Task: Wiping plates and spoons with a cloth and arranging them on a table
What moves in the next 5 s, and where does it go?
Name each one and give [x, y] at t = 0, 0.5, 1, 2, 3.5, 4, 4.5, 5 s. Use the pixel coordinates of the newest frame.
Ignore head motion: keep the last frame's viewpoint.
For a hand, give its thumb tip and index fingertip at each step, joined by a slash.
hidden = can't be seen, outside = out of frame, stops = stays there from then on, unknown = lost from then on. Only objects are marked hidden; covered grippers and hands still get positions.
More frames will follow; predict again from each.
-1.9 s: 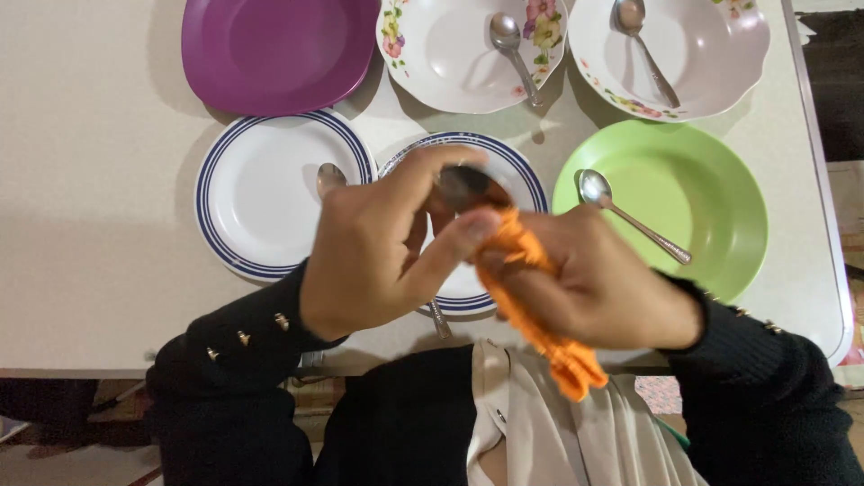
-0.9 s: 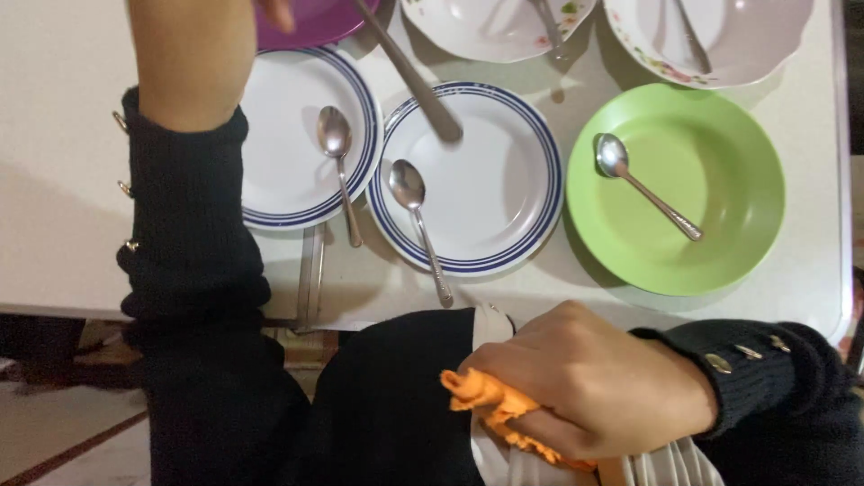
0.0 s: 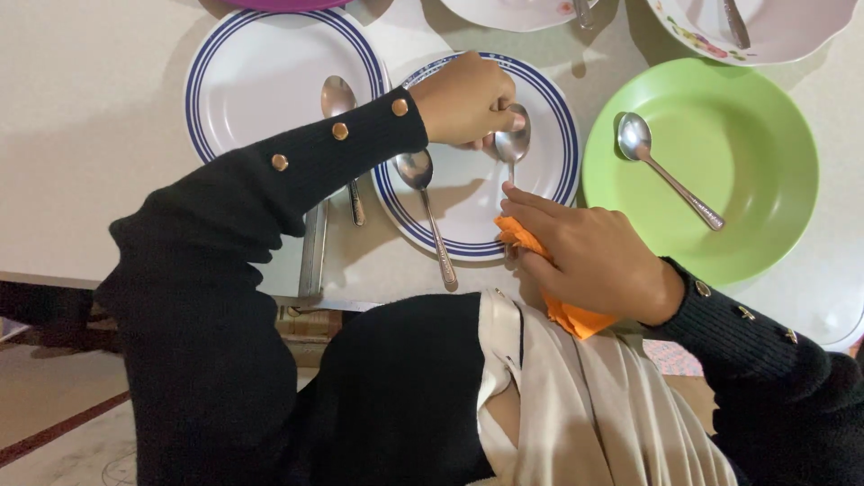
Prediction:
orange cloth: [547, 270] [545, 265] [573, 195] [569, 176] [631, 125] [630, 123] [757, 79] [624, 100]
metal spoon: [512, 178] [527, 193] stops
metal spoon: [431, 216] [431, 216] [484, 181] hidden [569, 167] [571, 161] [519, 117] [527, 164]
left hand: [522, 122]/[482, 128] [416, 157]/[415, 133] [466, 107]/[466, 107] [575, 132]/[543, 133] [520, 208]/[517, 209] [474, 212]/[501, 199] [449, 170]/[475, 165] [473, 191]/[496, 205]
right hand: [524, 250]/[505, 210] [523, 248]/[517, 202] [607, 193]/[613, 133] [579, 149]/[571, 101] [631, 197]/[662, 92] [689, 88]/[674, 154] [752, 182]/outside [632, 147]/[660, 146]

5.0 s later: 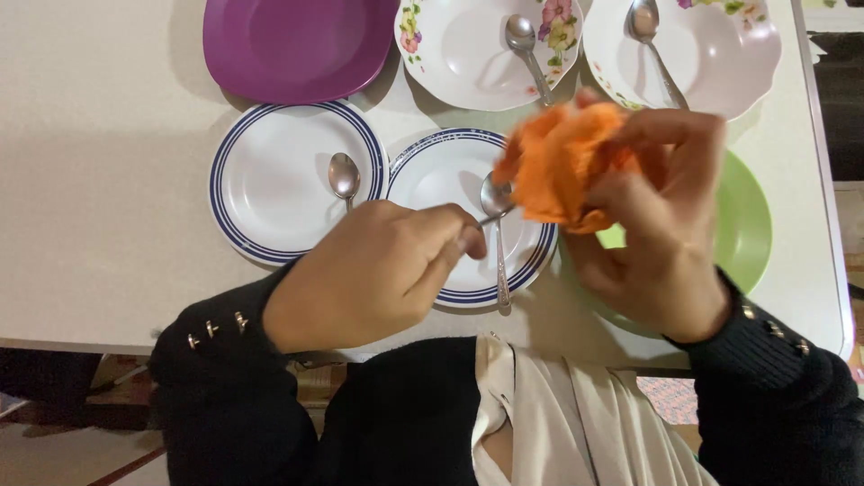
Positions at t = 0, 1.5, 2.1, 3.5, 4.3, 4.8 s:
orange cloth: [567, 165] [558, 203] [541, 231] [544, 232] [518, 263] [513, 313]
metal spoon: [494, 217] [495, 223] [490, 236] [495, 237] [479, 259] [490, 246]
left hand: [454, 242]/[475, 253] [450, 251]/[470, 257] [423, 264]/[439, 269] [427, 251]/[440, 258] [405, 263]/[425, 272] [439, 300]/[444, 300]
right hand: [581, 200]/[598, 199] [570, 202]/[555, 175] [544, 234]/[532, 219] [563, 217]/[534, 216] [529, 253]/[503, 258] [503, 329]/[499, 322]

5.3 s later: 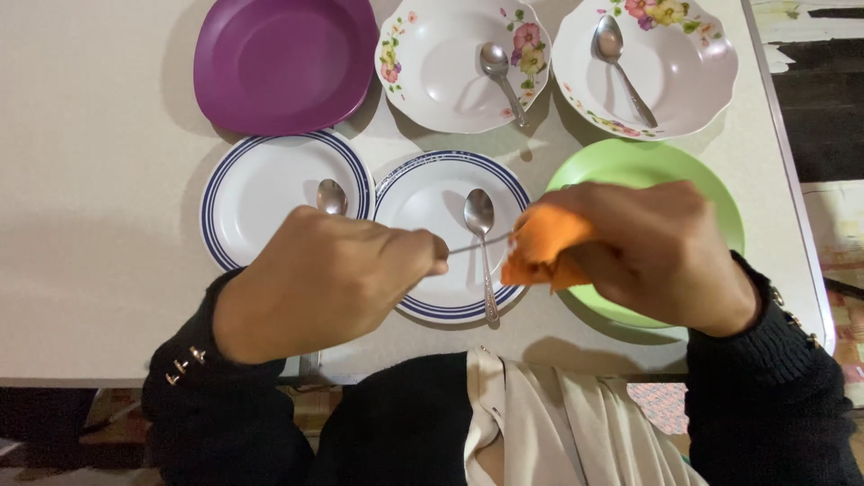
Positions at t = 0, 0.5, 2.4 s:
orange cloth: [547, 246] [579, 232] [448, 388]
metal spoon: [481, 243] [641, 211] [300, 171]
left hand: [436, 259]/[405, 269] [498, 285]/[491, 277] [262, 105]/[254, 152]
right hand: [554, 233]/[537, 222] [579, 244]/[589, 200] [435, 403]/[434, 404]

